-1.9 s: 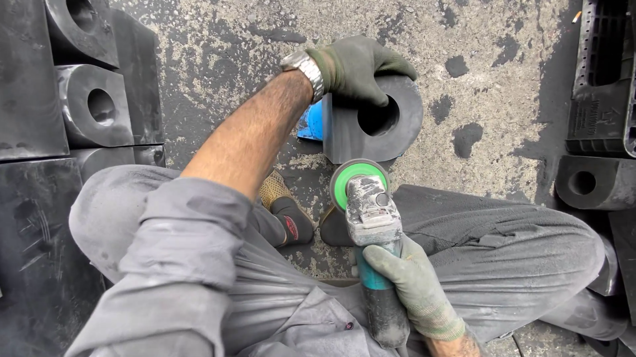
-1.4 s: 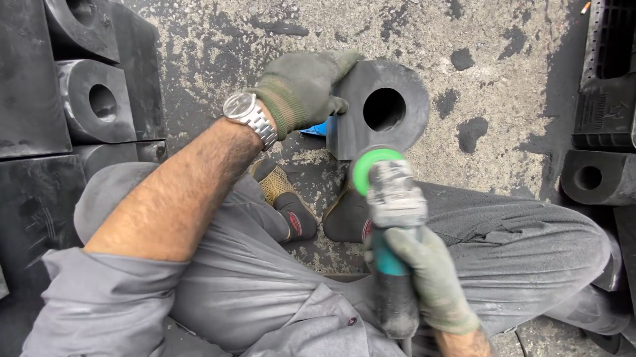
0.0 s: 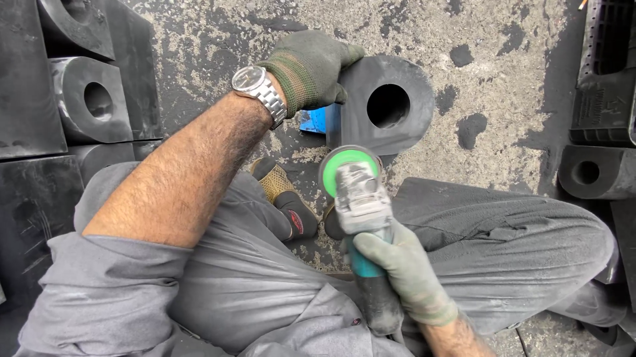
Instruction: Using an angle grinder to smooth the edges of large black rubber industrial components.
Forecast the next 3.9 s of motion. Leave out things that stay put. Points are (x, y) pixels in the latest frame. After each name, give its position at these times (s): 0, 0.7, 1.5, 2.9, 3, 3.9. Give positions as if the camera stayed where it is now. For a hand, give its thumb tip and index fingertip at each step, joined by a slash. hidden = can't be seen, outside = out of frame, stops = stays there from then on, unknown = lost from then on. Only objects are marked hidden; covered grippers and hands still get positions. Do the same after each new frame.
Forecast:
teal angle grinder with green disc: (368, 240) (419, 236) (394, 246) (393, 211) (391, 209) (387, 224)
right hand: (366, 236)/(355, 233) (420, 228)/(400, 224) (397, 235)/(379, 230) (400, 196)/(380, 196) (397, 196)/(379, 194) (387, 212)/(376, 207)

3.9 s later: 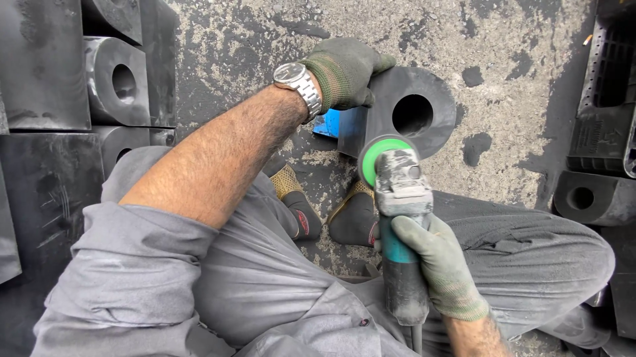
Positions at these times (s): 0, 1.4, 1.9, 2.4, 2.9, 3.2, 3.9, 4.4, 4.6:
teal angle grinder with green disc: (402, 230) (432, 251) (442, 246) (440, 250) (439, 248) (400, 249) (446, 220) (456, 205) (435, 239)
left hand: (371, 102)/(392, 62) (391, 116)/(424, 58) (389, 115)/(425, 57) (392, 122)/(417, 61) (354, 135)/(389, 81) (357, 133)/(391, 83) (355, 132)/(392, 83) (358, 133)/(395, 80) (357, 135)/(393, 86)
right hand: (405, 218)/(391, 212) (436, 241)/(413, 234) (446, 238)/(420, 233) (442, 243)/(418, 237) (442, 243)/(418, 237) (401, 245)/(382, 241) (452, 209)/(427, 202) (469, 195)/(440, 188) (446, 230)/(419, 224)

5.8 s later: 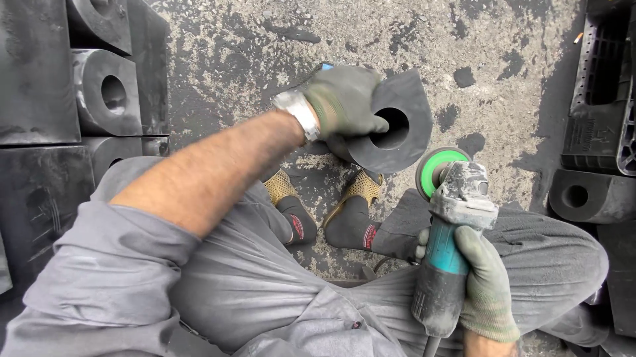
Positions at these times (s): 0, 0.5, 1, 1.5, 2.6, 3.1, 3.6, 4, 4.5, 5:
teal angle grinder with green disc: (452, 241) (402, 262) (435, 228) (431, 237) (441, 200) (422, 219) (412, 231) (399, 228) (488, 243) (499, 256)
left hand: (379, 132)/(367, 101) (381, 110)/(405, 82) (381, 114)/(408, 80) (381, 113)/(410, 78) (359, 122)/(382, 72) (346, 124)/(372, 76) (345, 123)/(371, 74) (346, 113)/(370, 66) (351, 105)/(370, 68) (416, 177)/(388, 154)
right hand: (465, 233)/(435, 224) (405, 255)/(383, 253) (449, 216)/(419, 210) (441, 226)/(415, 221) (454, 186)/(424, 184) (430, 211)/(402, 209) (416, 222)/(392, 218) (402, 215)/(381, 217) (514, 239)/(475, 216) (531, 261)/(485, 228)

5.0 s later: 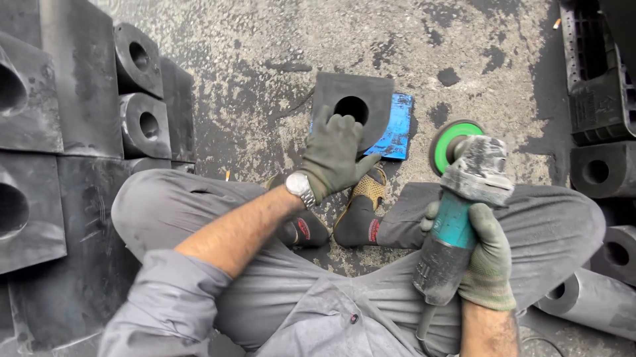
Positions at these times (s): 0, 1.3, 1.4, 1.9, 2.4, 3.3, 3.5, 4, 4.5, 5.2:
teal angle grinder with green disc: (459, 211) (433, 219) (428, 221) (377, 166) (297, 152) (368, 143) (351, 143) (384, 137) (390, 136) (524, 137)
black D-shaped rubber block with bore: (351, 114) (316, 127) (333, 131) (358, 128) stops
left hand: (377, 158)/(351, 142) (260, 114)/(268, 130) (280, 129)/(281, 136) (327, 154)/(340, 166) (286, 161)/(307, 162) (362, 155)/(361, 161) (342, 152)/(346, 168) (372, 132)/(367, 159) (384, 134)/(378, 152) (504, 199)/(476, 191)
right hand: (483, 207)/(445, 190) (449, 210)/(422, 202) (443, 209)/(418, 202) (377, 154)/(366, 149) (284, 140)/(284, 142) (362, 125)/(355, 133) (343, 128)/(338, 133) (380, 116)/(373, 122) (389, 113)/(382, 120) (572, 133)/(525, 122)

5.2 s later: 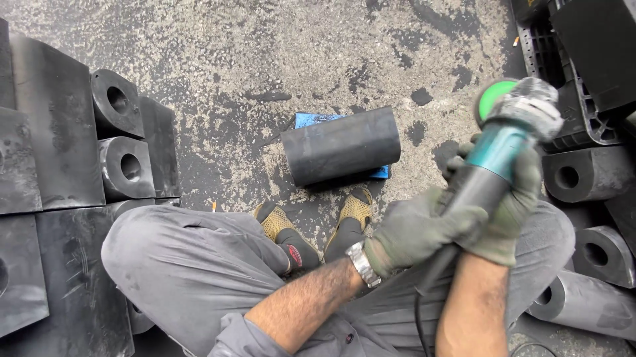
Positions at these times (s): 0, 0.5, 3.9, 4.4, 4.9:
teal angle grinder with green disc: (494, 157) outside hidden hidden hidden
black D-shaped rubber block with bore: (341, 147) (341, 147) outside outside outside
left hand: (481, 219)/(457, 208) (486, 257)/(495, 255) outside outside outside
right hand: (536, 152)/(494, 142) outside/(633, 242) (134, 233)/(160, 224) outside outside

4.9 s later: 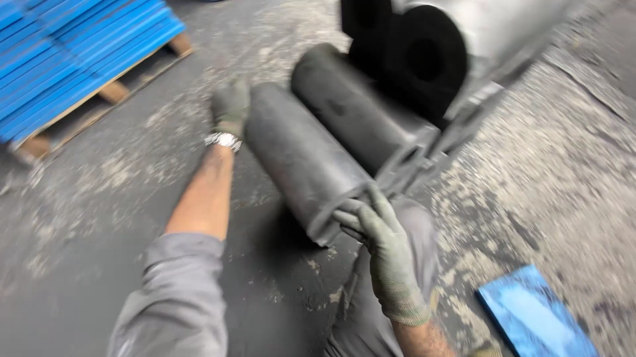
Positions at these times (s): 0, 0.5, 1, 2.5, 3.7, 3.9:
left hand: (247, 75)/(245, 79) (581, 350)/(592, 348) outside outside outside outside
right hand: (371, 208)/(362, 188) outside outside outside unknown

